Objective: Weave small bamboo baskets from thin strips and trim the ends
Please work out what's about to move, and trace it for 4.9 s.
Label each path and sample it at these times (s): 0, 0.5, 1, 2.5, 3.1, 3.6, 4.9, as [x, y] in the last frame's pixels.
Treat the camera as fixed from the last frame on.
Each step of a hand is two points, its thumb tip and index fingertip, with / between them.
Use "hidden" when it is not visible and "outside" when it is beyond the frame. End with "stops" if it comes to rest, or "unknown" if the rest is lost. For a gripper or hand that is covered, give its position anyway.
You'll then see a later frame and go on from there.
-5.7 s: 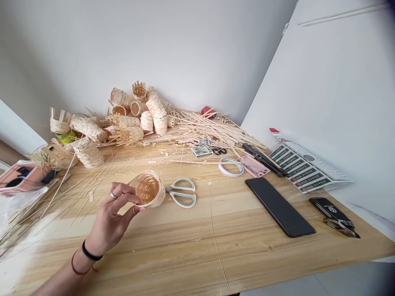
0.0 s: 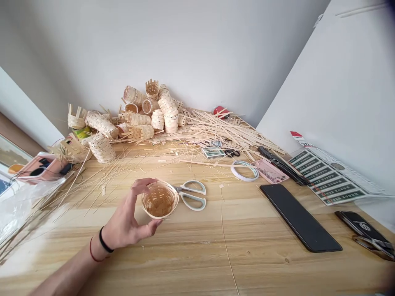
small woven bamboo basket: [159, 200] [156, 201] [158, 203] [158, 209] [160, 215] [163, 214] [160, 210]
left hand: [157, 215]/[153, 193] [158, 217]/[151, 184] [161, 223]/[159, 188] [162, 228]/[158, 186] [164, 232]/[164, 192] [164, 239]/[167, 191] [158, 240]/[160, 188]

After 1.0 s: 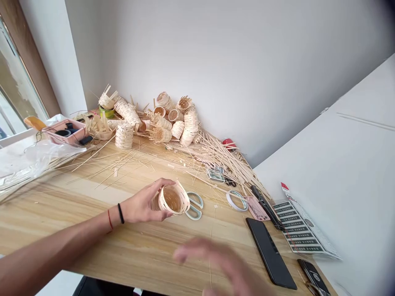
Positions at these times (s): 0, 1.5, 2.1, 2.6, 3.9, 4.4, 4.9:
small woven bamboo basket: [173, 199] [173, 203] [173, 209] [174, 209] [175, 204] [173, 203] [174, 197]
left hand: [171, 215]/[177, 186] [169, 221]/[179, 184] [169, 224]/[182, 191] [166, 231]/[182, 192] [169, 228]/[179, 187] [166, 212]/[176, 179] [167, 200]/[168, 173]
right hand: [201, 260]/[185, 231] [190, 211]/[182, 187] [189, 203]/[183, 194] [187, 200]/[181, 194] [191, 200]/[179, 190] [188, 218]/[178, 186] [182, 211]/[182, 181]

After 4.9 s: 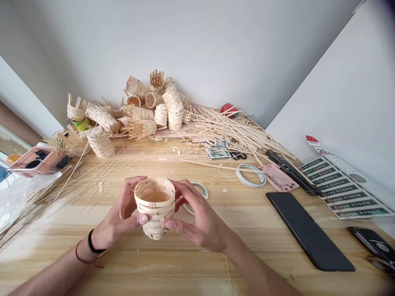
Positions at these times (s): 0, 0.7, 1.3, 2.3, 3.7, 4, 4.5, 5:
small woven bamboo basket: [155, 207] [160, 240] [158, 240] [157, 241] [157, 241] [157, 241] [157, 238] [158, 221]
left hand: [145, 214]/[146, 177] [154, 238]/[168, 209] [159, 238]/[170, 212] [157, 241]/[172, 212] [157, 242]/[172, 213] [157, 243]/[172, 213] [158, 244]/[172, 210] [147, 223]/[158, 195]
right hand: [165, 224]/[163, 182] [168, 207]/[169, 206] [165, 211]/[168, 216] [168, 209]/[171, 218] [165, 211]/[174, 220] [167, 210]/[177, 220] [166, 209]/[170, 215] [176, 196]/[175, 205]

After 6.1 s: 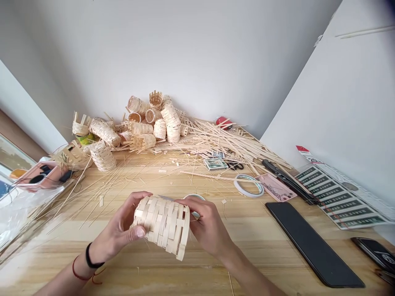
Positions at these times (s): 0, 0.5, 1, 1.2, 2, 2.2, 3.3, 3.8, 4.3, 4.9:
small woven bamboo basket: [162, 225] [165, 223] [157, 213] [156, 204] [160, 240] [162, 240] [162, 211] [101, 158] [57, 127] [82, 140]
left hand: [143, 228]/[151, 197] [142, 224]/[152, 197] [134, 201]/[145, 191] [134, 195]/[147, 190] [150, 206]/[160, 214] [149, 205]/[162, 210] [159, 231]/[159, 196] [118, 173]/[112, 157] [46, 131]/[49, 128] [75, 130]/[72, 125]
right hand: [182, 208]/[167, 208] [185, 212]/[172, 209] [178, 206]/[171, 202] [178, 220]/[178, 180] [159, 264]/[155, 205] [160, 260]/[154, 210] [157, 238]/[160, 200] [171, 215]/[166, 195] [170, 216]/[162, 208] [169, 214]/[161, 208]

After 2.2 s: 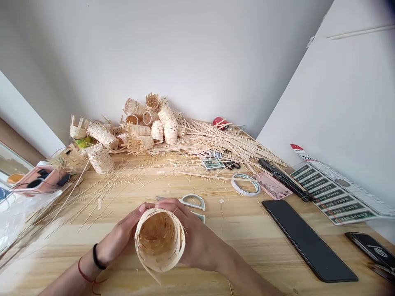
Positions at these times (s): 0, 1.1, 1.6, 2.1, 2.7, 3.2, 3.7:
small woven bamboo basket: [160, 239] [160, 211] [98, 159] [56, 131] [81, 143] [82, 145] [80, 148]
left hand: [147, 205]/[160, 210] [157, 231]/[157, 196] [116, 175]/[109, 158] [43, 134]/[46, 131] [72, 133]/[69, 127] [78, 134]/[74, 128] [80, 135]/[75, 129]
right hand: [159, 259]/[152, 210] [156, 237]/[158, 200] [169, 215]/[164, 195] [168, 216]/[160, 208] [167, 214]/[160, 208] [167, 216]/[160, 211] [167, 217]/[160, 213]

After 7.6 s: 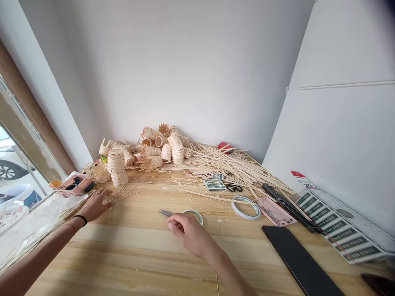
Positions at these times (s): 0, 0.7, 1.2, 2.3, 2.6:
bunch of thin bamboo strips: [117, 196] [127, 190] [119, 191] [111, 194] [105, 197]
left hand: [113, 201]/[113, 194] [121, 197]/[122, 192] [123, 197]/[124, 199] [124, 200]/[124, 198] [122, 195]/[122, 193]
right hand: [170, 225]/[168, 232] [171, 224]/[168, 229] [171, 220]/[169, 225] [196, 199]/[197, 201] [196, 200]/[198, 202]

